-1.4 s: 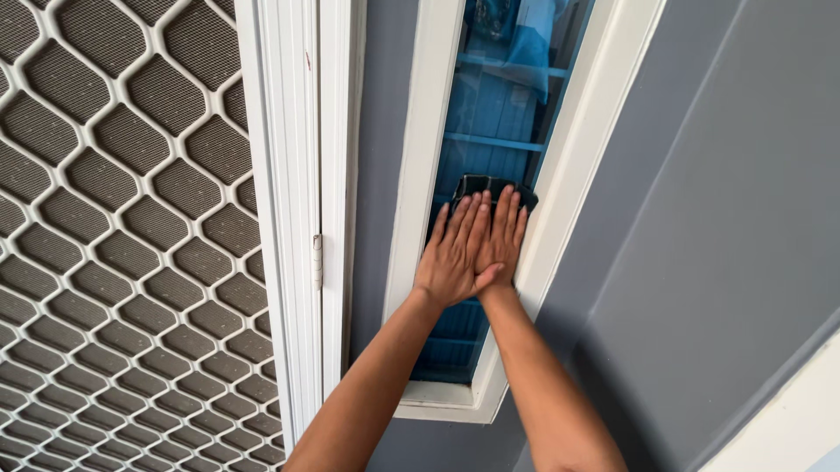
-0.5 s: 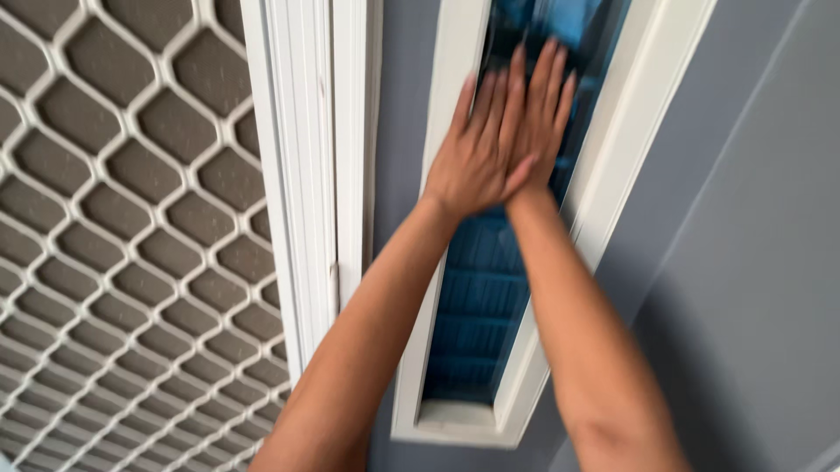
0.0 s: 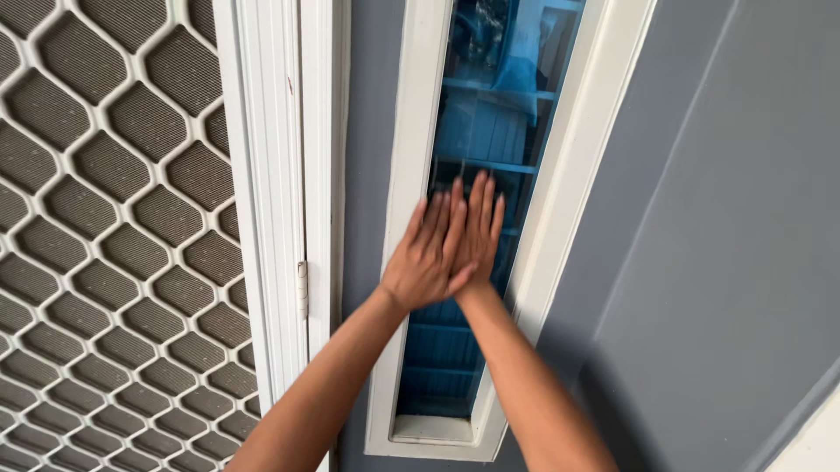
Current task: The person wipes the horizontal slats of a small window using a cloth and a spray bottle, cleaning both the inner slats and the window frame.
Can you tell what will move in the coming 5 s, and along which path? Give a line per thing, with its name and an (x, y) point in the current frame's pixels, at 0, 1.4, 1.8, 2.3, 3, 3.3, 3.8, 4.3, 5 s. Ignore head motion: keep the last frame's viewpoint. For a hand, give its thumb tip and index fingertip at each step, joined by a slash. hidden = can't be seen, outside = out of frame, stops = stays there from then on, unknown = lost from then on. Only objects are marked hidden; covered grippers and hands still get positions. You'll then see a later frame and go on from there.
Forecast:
dark green checked cloth: (465, 190) (525, 86) (513, 148) (531, 72) (531, 68) (525, 131) (502, 246) (486, 311) (509, 148)
left hand: (477, 261)/(459, 199) (474, 178)/(502, 136) (499, 206)/(507, 164) (501, 167)/(524, 82) (504, 167)/(525, 68) (511, 279)/(507, 154) (525, 325)/(486, 256) (513, 383)/(474, 320) (527, 235)/(486, 164)
right hand: (444, 208)/(464, 176) (494, 119)/(514, 66) (487, 173)/(508, 135) (501, 102)/(524, 53) (499, 102)/(527, 46) (492, 164)/(518, 123) (477, 266)/(495, 234) (465, 332)/(480, 299) (471, 170)/(491, 136)

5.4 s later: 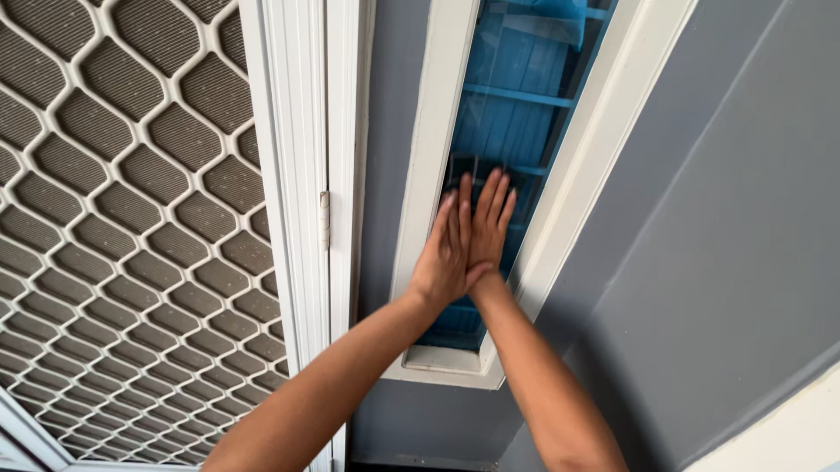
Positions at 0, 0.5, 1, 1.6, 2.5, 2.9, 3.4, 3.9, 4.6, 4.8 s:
dark green checked cloth: (478, 184) (469, 254) (529, 26) (535, 116) (474, 327) (475, 349) (467, 344) (489, 301) (480, 295) (465, 337)
left hand: (491, 268)/(464, 206) (486, 330)/(461, 268) (548, 139)/(507, 51) (539, 213)/(510, 150) (476, 354)/(462, 325) (455, 356)/(457, 343) (452, 345)/(456, 356) (464, 323)/(464, 309) (449, 338)/(468, 313) (456, 368)/(458, 338)
right hand: (448, 205)/(468, 172) (451, 272)/(463, 240) (498, 62)/(508, 8) (502, 144)/(529, 106) (456, 349)/(475, 320) (473, 369)/(475, 357) (480, 345)/(475, 350) (482, 327)/(496, 313) (481, 339)/(479, 320) (479, 363)/(480, 346)

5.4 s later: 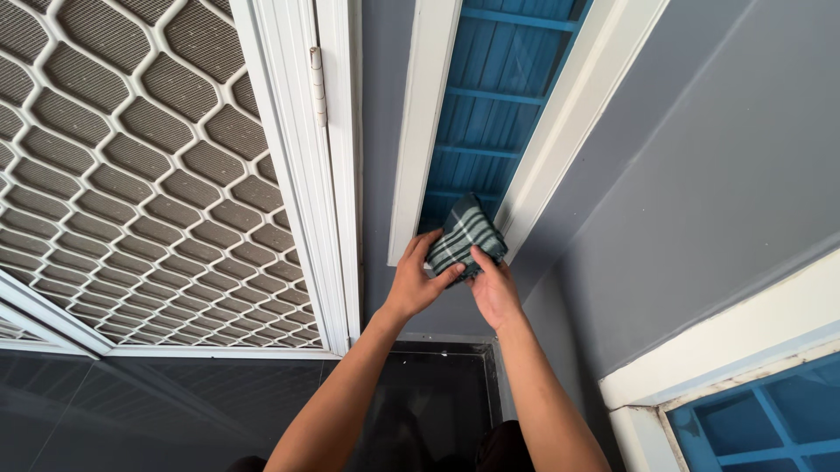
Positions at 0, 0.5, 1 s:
dark green checked cloth: (466, 239) (457, 246) (463, 221)
left hand: (461, 267)/(439, 229) (444, 243)/(443, 244) (449, 215)/(445, 218)
right hand: (475, 250)/(471, 239) (476, 241)/(471, 241) (474, 220)/(479, 214)

